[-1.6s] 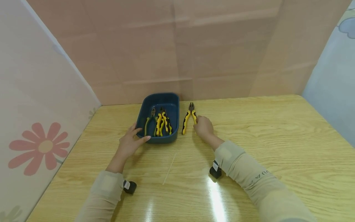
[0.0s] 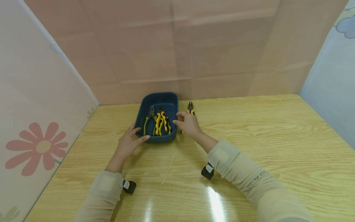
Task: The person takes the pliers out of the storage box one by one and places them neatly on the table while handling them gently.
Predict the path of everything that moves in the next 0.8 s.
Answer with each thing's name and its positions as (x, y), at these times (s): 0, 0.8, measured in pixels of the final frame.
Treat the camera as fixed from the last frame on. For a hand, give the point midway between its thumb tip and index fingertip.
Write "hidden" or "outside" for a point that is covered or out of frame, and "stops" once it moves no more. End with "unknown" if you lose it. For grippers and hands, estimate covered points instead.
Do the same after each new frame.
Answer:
right hand: (177, 118) (169, 119)

